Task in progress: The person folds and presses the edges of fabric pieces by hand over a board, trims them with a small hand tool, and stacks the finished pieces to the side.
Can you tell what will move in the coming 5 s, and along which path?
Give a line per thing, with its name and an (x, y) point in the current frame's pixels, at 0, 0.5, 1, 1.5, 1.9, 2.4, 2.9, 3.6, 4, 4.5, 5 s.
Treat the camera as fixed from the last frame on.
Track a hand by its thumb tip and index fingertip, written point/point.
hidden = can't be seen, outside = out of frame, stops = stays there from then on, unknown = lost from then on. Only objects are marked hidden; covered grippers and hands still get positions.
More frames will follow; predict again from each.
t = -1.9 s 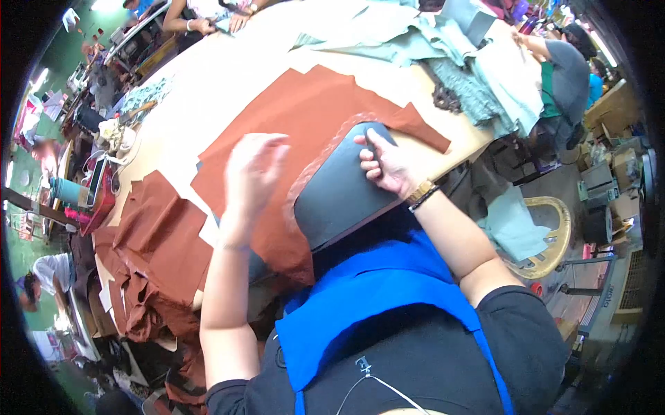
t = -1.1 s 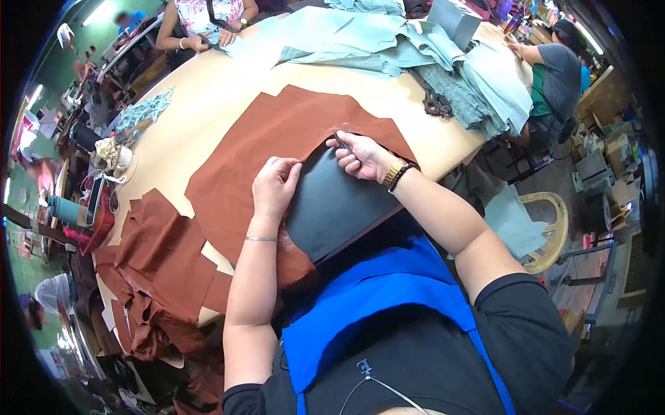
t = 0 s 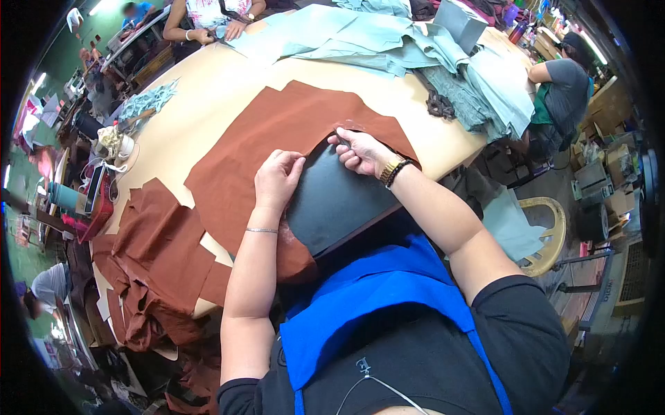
rust-brown fabric piece: (265, 132) (259, 140) (226, 180) (238, 211) (252, 199) (273, 220) (284, 220) (284, 218) (278, 218) (307, 214) (358, 199)
small black thread snips: (344, 141) (417, 109) (431, 120) stops
left hand: (301, 159)/(299, 158) (287, 186)/(271, 150) (257, 194)/(231, 161) (337, 201)/(320, 174) (351, 186)/(336, 164) (313, 169)/(321, 166) (312, 170)/(321, 168) (293, 165)/(300, 162) (289, 161)/(292, 151) (281, 238)/(249, 207) (361, 225)/(338, 188)
right hand: (340, 128)/(332, 143) (416, 105)/(421, 100) (341, 181)/(335, 159) (384, 137)/(373, 130) (356, 156)/(339, 149) (358, 160)/(350, 159) (356, 174)/(339, 164) (337, 171)/(314, 161) (355, 168)/(340, 162) (367, 142)/(361, 138) (327, 159)/(318, 146)

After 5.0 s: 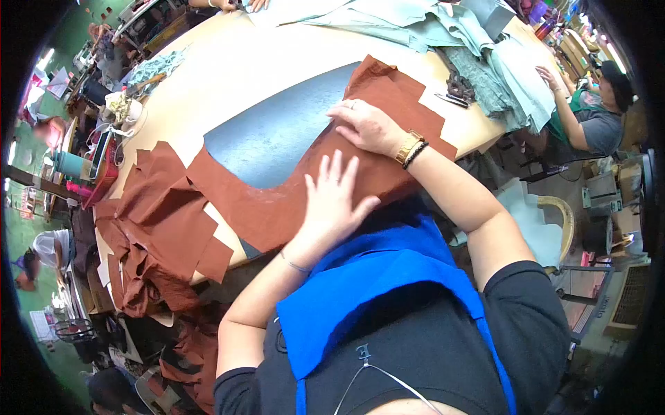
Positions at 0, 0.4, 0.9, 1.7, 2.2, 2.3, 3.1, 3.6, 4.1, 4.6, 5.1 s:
rust-brown fabric piece: (369, 171) (346, 173) (343, 170) (334, 185) (338, 187) (335, 187) (329, 187) (327, 191) (270, 226) outside (191, 364)
left hand: (369, 198)/(349, 158) (311, 161)/(312, 150) (308, 165)/(310, 155) (290, 189)/(292, 180) (289, 190)/(290, 182) (282, 194)/(283, 186) (252, 204)/(260, 199) (254, 209)/(255, 195) (215, 248)/(216, 243) unknown
right hand: (340, 127)/(331, 113) (340, 134)/(331, 120) (339, 184)/(320, 142) (323, 201)/(306, 160) (308, 201)/(298, 172) (309, 203)/(297, 174) (309, 220)/(284, 189) (309, 224)/(285, 190) (289, 230)/(265, 184) (321, 160)/(308, 136) (321, 165)/(307, 141)

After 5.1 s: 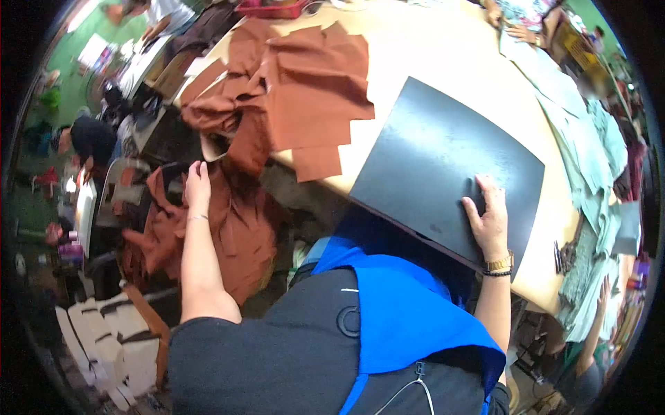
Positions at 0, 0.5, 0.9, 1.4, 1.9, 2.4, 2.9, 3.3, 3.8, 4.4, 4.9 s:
rust-brown fabric piece: (312, 88) (318, 75) (444, 117) (498, 162) (496, 164) (477, 150) (484, 154) (495, 154) (494, 151) (499, 153) (505, 160)
small black thread snips: (558, 257) (558, 257) (558, 257) (558, 249) (560, 226) (509, 157) (505, 187) (491, 207) (486, 212) (495, 229) (523, 217)
left hand: (203, 162)/(197, 163) (350, 117)/(345, 109) (494, 194)/(509, 168) (437, 169)/(443, 130) (401, 153)/(388, 136) (379, 169)/(373, 153) (436, 153)/(442, 124) (459, 164)/(467, 124) (460, 161)/(465, 118) (440, 148)/(424, 106) (431, 184)/(433, 168)
right hand: (466, 201)/(478, 176) (467, 199)/(477, 181) (449, 198)/(476, 172) (552, 252)/(562, 245) (551, 211)/(554, 212) (488, 153)/(504, 148) (480, 184)/(491, 172) (480, 206)/(482, 197) (474, 216)/(480, 196) (478, 223)/(484, 213) (507, 203)/(507, 198)

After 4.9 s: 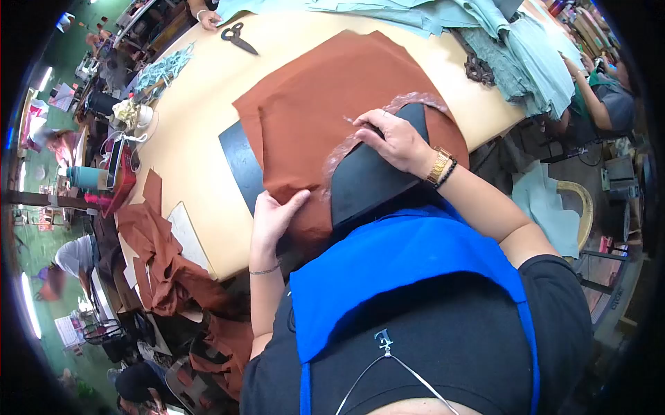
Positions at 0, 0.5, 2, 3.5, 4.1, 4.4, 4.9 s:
rust-brown fabric piece: (327, 99) (328, 101) (331, 111) (288, 112) (293, 104) stops
small black thread snips: (372, 131) (342, 183) (343, 189) (307, 150) (358, 132) (354, 127) (354, 128)
left hand: (301, 189)/(294, 174) (285, 188)/(277, 169) (246, 190)/(227, 181) (231, 154)/(241, 130) (316, 134)/(314, 133) stops
right hand: (359, 130)/(358, 123) (331, 167)/(324, 186) (335, 170)/(331, 190) (295, 165)/(296, 147) (356, 118)/(343, 132) (353, 113)/(340, 127) (351, 113)/(339, 126)

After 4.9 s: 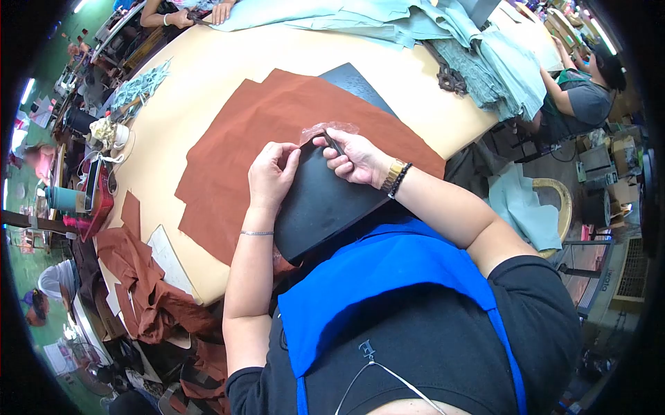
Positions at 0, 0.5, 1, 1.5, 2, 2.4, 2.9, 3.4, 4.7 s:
rust-brown fabric piece: (272, 122) (270, 123) (257, 128) (228, 158) (244, 178) (251, 185) (253, 188) (253, 188) (266, 202)
small black thread snips: (334, 144) (333, 147) (354, 137) (431, 86) stops
left hand: (297, 152)/(294, 150) (296, 152)/(293, 149) (290, 155)/(289, 146) (265, 114)/(219, 110) (285, 205)/(245, 175) (353, 170)/(334, 151) (337, 155)/(326, 149) (311, 157)/(320, 154) (285, 150)/(293, 146)
right hand: (329, 129)/(317, 143) (329, 132)/(318, 146) (351, 116)/(337, 128) (355, 128)/(361, 99) (371, 145)/(366, 129) (385, 66)/(379, 62) (351, 140)/(346, 139) (360, 148)/(346, 145) (336, 154)/(308, 148)

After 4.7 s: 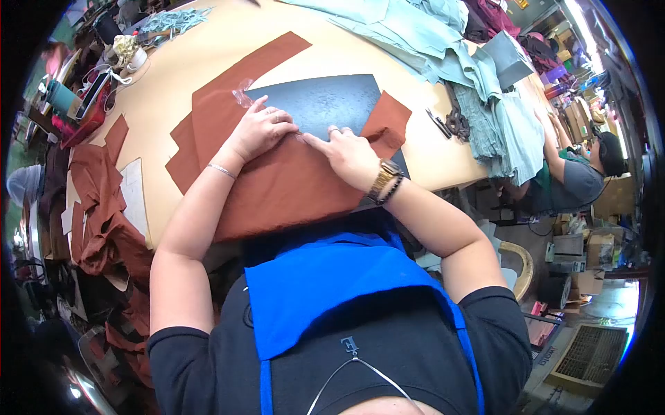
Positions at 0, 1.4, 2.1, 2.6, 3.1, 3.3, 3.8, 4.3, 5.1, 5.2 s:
rust-brown fabric piece: (249, 171) (336, 165) (336, 167) (333, 174) (327, 173) (323, 173) (325, 172) (328, 162) (208, 212) (154, 253)
left hand: (285, 130)/(293, 129) (310, 122)/(307, 106) (302, 131)/(304, 124) (278, 153)/(278, 148) (262, 163)/(263, 158) (254, 164)/(257, 160) (232, 168)/(241, 164) (225, 166)/(232, 163) (90, 261)/(98, 240) (73, 314)/(76, 290)
right hand: (330, 150)/(307, 135) (333, 119)/(327, 102) (321, 138)/(328, 100) (299, 166)/(297, 133) (284, 184)/(275, 147) (282, 188)/(277, 149) (272, 200)/(262, 160) (260, 204)/(251, 163) (428, 411)/outside (445, 383)/outside

